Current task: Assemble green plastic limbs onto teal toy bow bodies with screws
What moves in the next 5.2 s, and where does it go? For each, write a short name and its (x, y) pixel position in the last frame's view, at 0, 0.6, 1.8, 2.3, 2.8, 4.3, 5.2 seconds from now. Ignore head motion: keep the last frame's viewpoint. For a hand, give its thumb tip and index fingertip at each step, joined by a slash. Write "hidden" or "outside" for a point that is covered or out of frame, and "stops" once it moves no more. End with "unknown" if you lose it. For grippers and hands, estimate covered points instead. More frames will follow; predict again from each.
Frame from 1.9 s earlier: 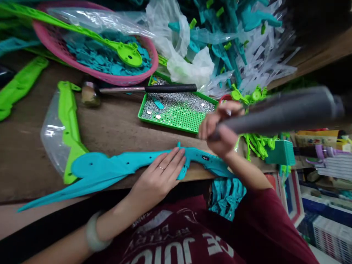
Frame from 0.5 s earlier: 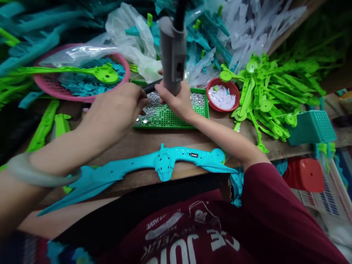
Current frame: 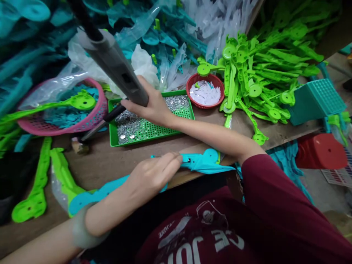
teal toy bow with green limbs: (151, 169) (152, 165) (160, 170) (162, 170) (160, 174) (154, 186) (154, 175)
gray electric screwdriver: (117, 67) (106, 67) (180, 67) (199, 151) (201, 117) (164, 94) (164, 94)
right hand: (115, 98)/(126, 92) (120, 98)/(129, 95) (126, 120)/(127, 94) (160, 169)/(152, 147) (156, 159)/(149, 131) (226, 198)/(221, 189) (232, 182)/(224, 177)

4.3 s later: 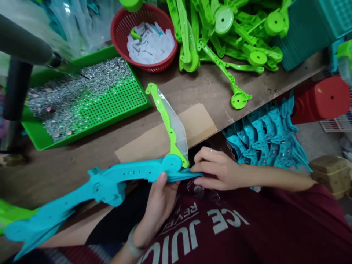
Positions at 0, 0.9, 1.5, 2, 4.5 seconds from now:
teal toy bow with green limbs: (107, 185) (110, 170) (95, 174) (110, 168) (121, 162)
left hand: (164, 170)/(172, 159) (171, 168)/(177, 166) (181, 161)/(188, 158) (170, 164)/(195, 158) (178, 153)/(203, 153)
right hand: (194, 181)/(191, 171) (202, 161)/(191, 157) (189, 159)/(189, 140) unknown

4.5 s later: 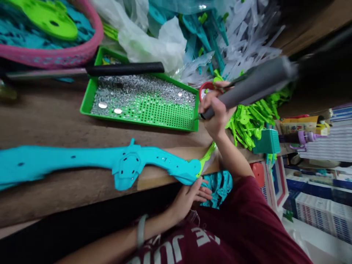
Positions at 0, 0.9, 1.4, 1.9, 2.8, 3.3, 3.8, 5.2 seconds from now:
teal toy bow with green limbs: (127, 163) (126, 164) (125, 165) (124, 170) (129, 173) (129, 172) (131, 172) (124, 172)
gray electric screwdriver: (250, 87) (280, 116) (275, 107) (270, 100) (262, 129) (237, 185) (218, 62) (237, 86)
left hand: (204, 178)/(208, 185) (185, 188)/(200, 184) (185, 196)/(190, 193) (188, 195)/(192, 190) (190, 193)/(195, 185) (188, 193)/(194, 190) (191, 192)/(195, 183) (173, 179)/(178, 168)
right hand: (221, 104)/(216, 90) (238, 118)/(245, 107) unknown

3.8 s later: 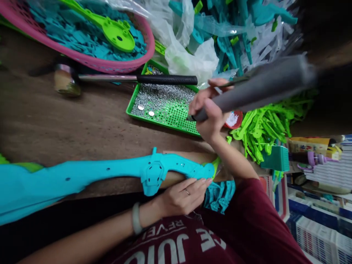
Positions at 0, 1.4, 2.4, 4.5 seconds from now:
teal toy bow with green limbs: (151, 169) (149, 170) (137, 169) (163, 178)
gray electric screwdriver: (256, 88) (276, 113) (242, 71) (220, 79)
left hand: (203, 198)/(207, 190) (190, 183)/(195, 172) (179, 173)/(183, 167) (38, 232)/(53, 220)
right hand: (209, 108)/(211, 88) (207, 115)/(207, 90) (196, 79)/(203, 65) (182, 91)/(184, 77)

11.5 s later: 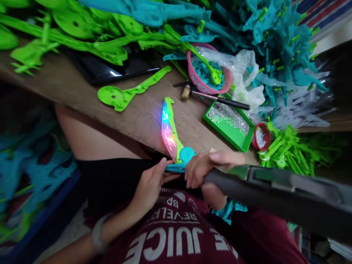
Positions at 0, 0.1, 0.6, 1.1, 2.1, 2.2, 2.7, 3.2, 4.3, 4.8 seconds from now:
teal toy bow with green limbs: (186, 157) (185, 156) (218, 167) (228, 173) (217, 163) (217, 162) (216, 169) (226, 177) (241, 176) (207, 172)
gray electric screwdriver: hidden hidden (289, 149) (295, 135) (301, 131) stops
left hand: (169, 157)/(178, 161) (169, 159)/(179, 165) (170, 158)/(170, 167) (225, 201)/(224, 179) (220, 168)/(219, 161) (219, 168)/(219, 162) (216, 171)/(223, 168) (246, 213)/(235, 207) (260, 206)/(240, 196) (250, 195)/(241, 189)
right hand: (207, 193)/(210, 155) (184, 200)/(190, 169) unknown

